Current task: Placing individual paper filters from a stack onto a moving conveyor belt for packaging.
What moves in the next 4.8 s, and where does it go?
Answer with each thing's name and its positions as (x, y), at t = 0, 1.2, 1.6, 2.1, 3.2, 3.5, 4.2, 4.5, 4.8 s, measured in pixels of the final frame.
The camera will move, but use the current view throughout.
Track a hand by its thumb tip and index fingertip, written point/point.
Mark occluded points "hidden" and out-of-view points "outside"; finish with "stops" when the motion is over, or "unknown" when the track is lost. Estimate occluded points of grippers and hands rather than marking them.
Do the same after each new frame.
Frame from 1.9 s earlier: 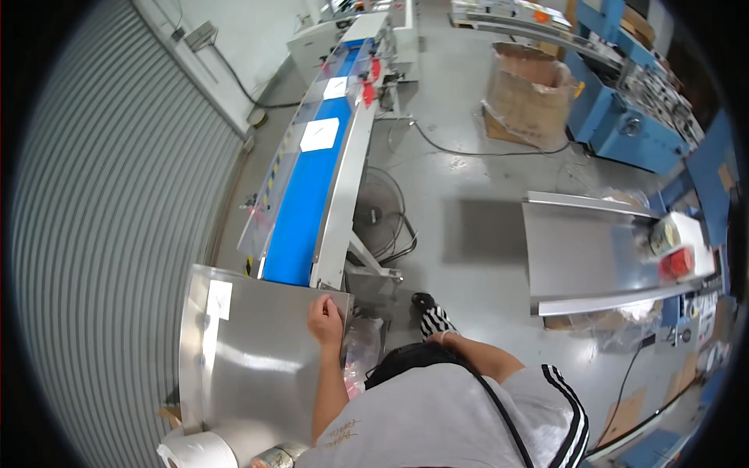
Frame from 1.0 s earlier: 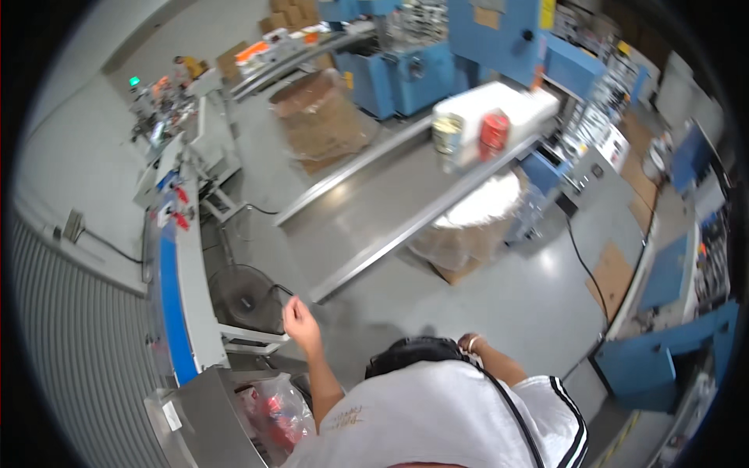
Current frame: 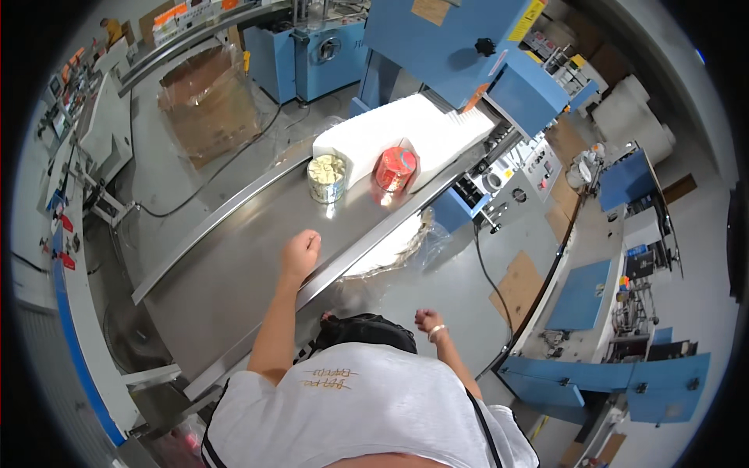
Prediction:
left hand: (317, 240)/(317, 240) (403, 183)/(399, 169) (414, 192)/(408, 176) (337, 176)/(319, 160) (287, 249)/(287, 253) (284, 244)/(280, 254) (305, 239)/(301, 249) (305, 244)/(298, 251) (308, 244)/(301, 250)
right hand: (415, 311)/(414, 317) (423, 184)/(419, 167) (424, 186)/(420, 167) (404, 202)/(398, 182) (350, 229)/(346, 225) (341, 229)/(343, 229) (344, 208)/(349, 211) (344, 206)/(350, 209) (350, 203)/(354, 206)

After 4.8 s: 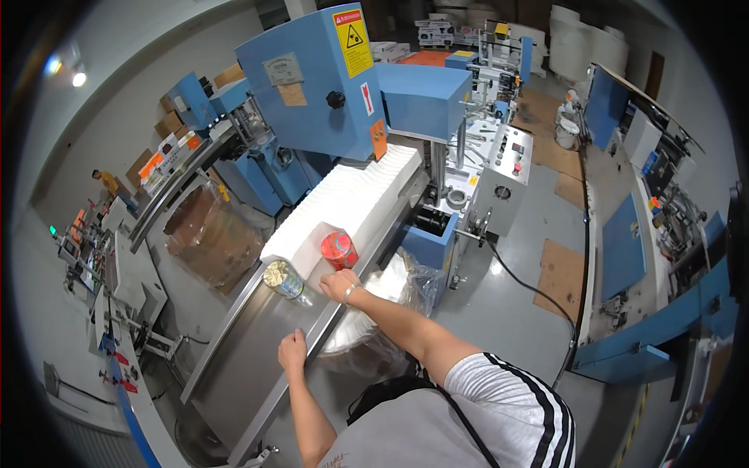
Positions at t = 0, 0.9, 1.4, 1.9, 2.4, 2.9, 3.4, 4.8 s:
right hand: (322, 285)/(328, 286) (328, 282)/(325, 277) (334, 276)/(330, 271) stops

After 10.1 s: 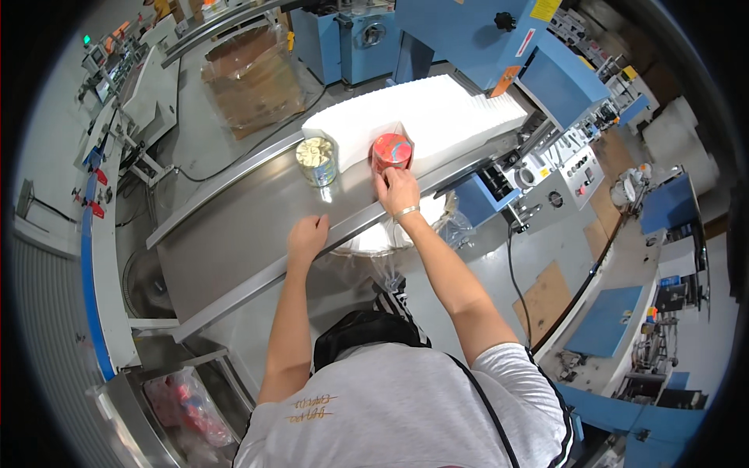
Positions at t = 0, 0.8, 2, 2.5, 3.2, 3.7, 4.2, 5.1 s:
clear jar of pale yellow pieces: (317, 160) (317, 160) (316, 155) (327, 193) (327, 193) (298, 220) (326, 201) (326, 201)
long stack of white paper filters: (374, 112) (374, 112) (374, 112) (385, 117) (383, 120) (384, 118) (383, 121) (382, 130)
left hand: (326, 217)/(319, 228) (316, 232)/(312, 242) (313, 147)/(300, 138) (320, 141)/(323, 147) (337, 130)/(327, 138) (329, 131)/(311, 151) (329, 133)/(311, 143) (339, 136)/(323, 140)
right hand: (379, 177)/(386, 181) (395, 205)/(409, 171) (409, 204)/(408, 195) (413, 182)/(408, 174) (353, 224)/(338, 192) (287, 245)/(279, 221) (396, 138)/(393, 135) (447, 85)/(449, 87)

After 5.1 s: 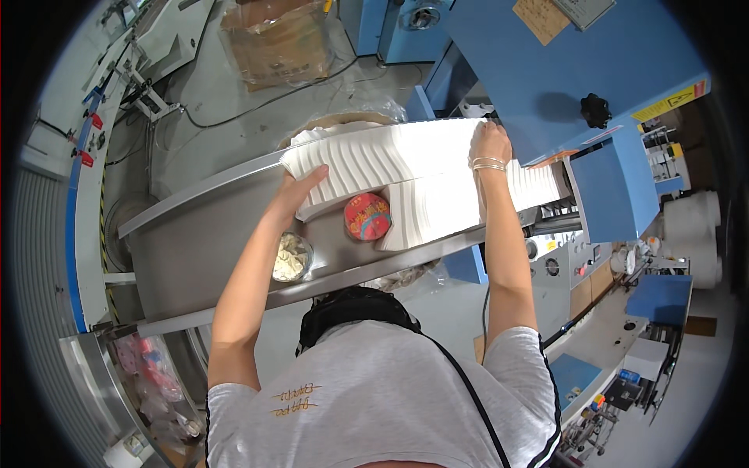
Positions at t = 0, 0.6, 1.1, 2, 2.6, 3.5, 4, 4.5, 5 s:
clear jar of pale yellow pieces: (290, 257) (290, 257) (290, 257) (290, 257) (290, 257) (332, 233) (438, 146) stops
long stack of white paper filters: (386, 158) (386, 156) (386, 156) (265, 193) (224, 227) (236, 217) (229, 222) (221, 228) (175, 265)
left hand: (326, 168)/(312, 158) (329, 168)/(312, 157) (325, 167)/(311, 157) (217, 192)/(226, 185) (182, 220)/(189, 208) (174, 230)/(180, 221) unknown
right hand: (484, 125)/(485, 127) (478, 128)/(483, 131) (462, 124)/(477, 135) (327, 152)/(361, 146) (303, 196)/(336, 197) (321, 233)/(347, 177) (419, 144)/(440, 123) (296, 185)/(336, 190) (254, 220)/(277, 212)

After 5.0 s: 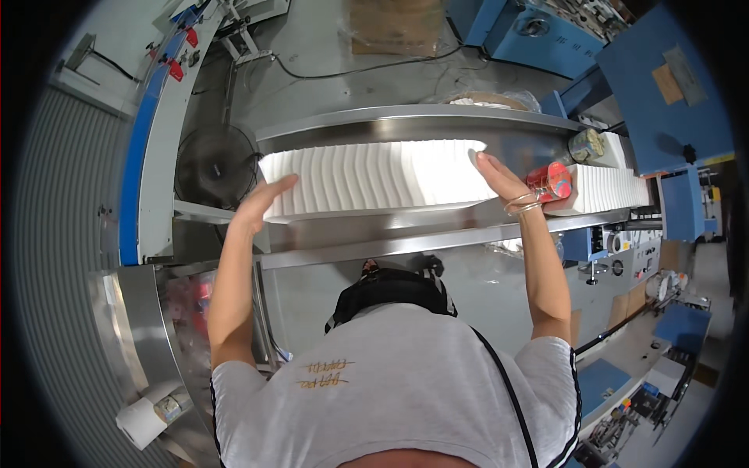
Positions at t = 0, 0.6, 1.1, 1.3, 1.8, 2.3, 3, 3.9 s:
long stack of white paper filters: (377, 179) (382, 181) (295, 170) (196, 210) (142, 333) (145, 341) (130, 340) (132, 342)
white square paper filter: hidden hidden hidden hidden hidden hidden (115, 283) (113, 201)
left hand: (295, 177)/(294, 175) (326, 183)/(325, 182) (239, 213)/(241, 192) (170, 260)/(169, 242) (143, 366)/(157, 364) (129, 323)/(121, 336) (136, 295)/(126, 291) (137, 300)/(129, 299)
right hand: (475, 158)/(470, 160) (443, 182)/(445, 167) (381, 159)/(387, 127) (235, 177)/(252, 135) (133, 294)/(135, 290) (132, 287)/(138, 278) (131, 275)/(125, 277) (130, 255)/(121, 255)

